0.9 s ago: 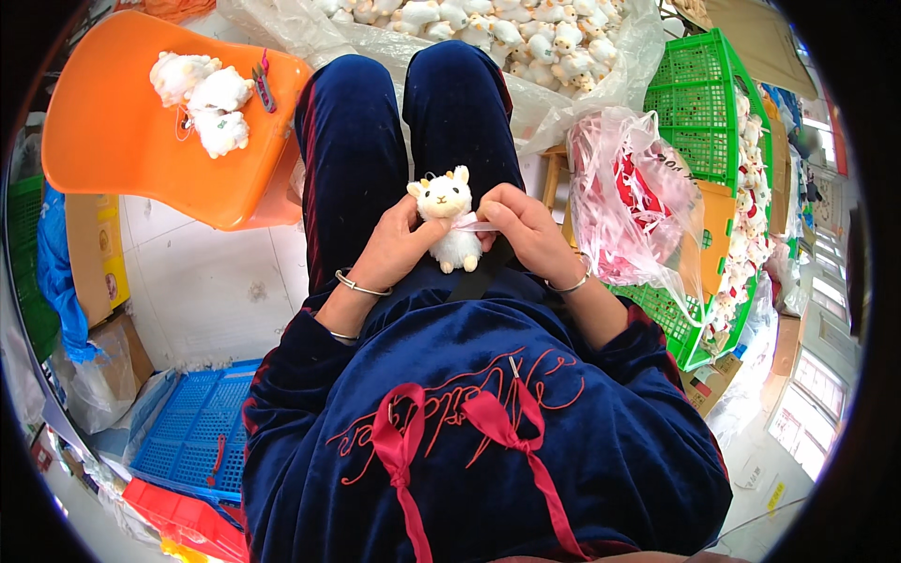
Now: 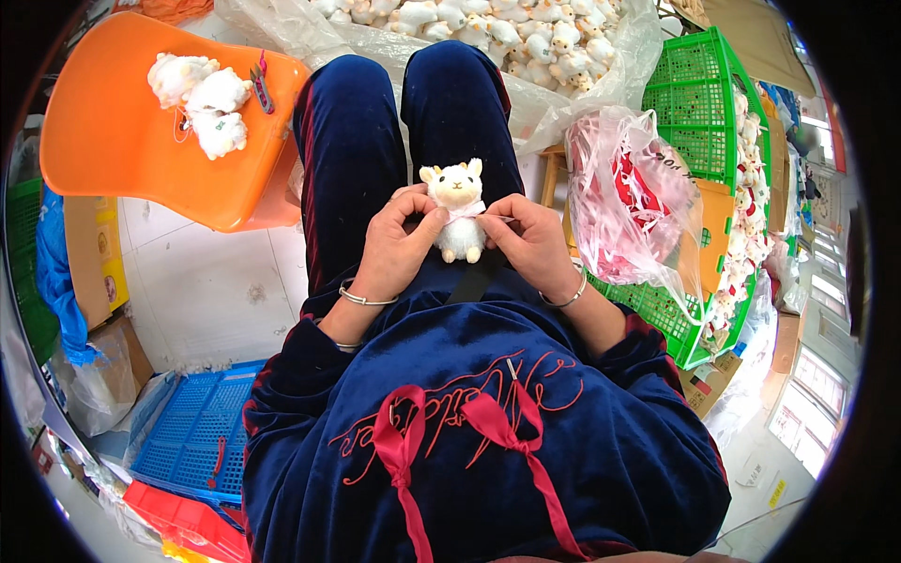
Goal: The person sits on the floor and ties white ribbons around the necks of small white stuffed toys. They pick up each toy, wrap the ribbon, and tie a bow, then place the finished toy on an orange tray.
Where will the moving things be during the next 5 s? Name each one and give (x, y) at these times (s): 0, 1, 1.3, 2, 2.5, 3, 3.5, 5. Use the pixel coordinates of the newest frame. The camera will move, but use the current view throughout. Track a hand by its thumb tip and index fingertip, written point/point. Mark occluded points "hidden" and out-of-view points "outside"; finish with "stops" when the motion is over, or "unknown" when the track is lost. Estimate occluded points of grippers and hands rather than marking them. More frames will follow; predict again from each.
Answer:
small white stuffed toy: (458, 210) (462, 207) (459, 206) (459, 204) (459, 207) (460, 206) (470, 210) (477, 210)
left hand: (442, 214)/(436, 211) (453, 218)/(441, 217) (448, 212)/(439, 213) (454, 213)/(448, 191) (456, 193)/(450, 199) (460, 192)/(454, 199) (462, 206)/(455, 210) (470, 219)/(464, 211)
right hand: (481, 222)/(482, 221) (484, 214)/(482, 223) (483, 215)/(481, 211) (476, 213)/(473, 206) (473, 213)/(471, 210) (474, 230)/(470, 224) (495, 205)/(487, 213) (491, 201)/(493, 213)

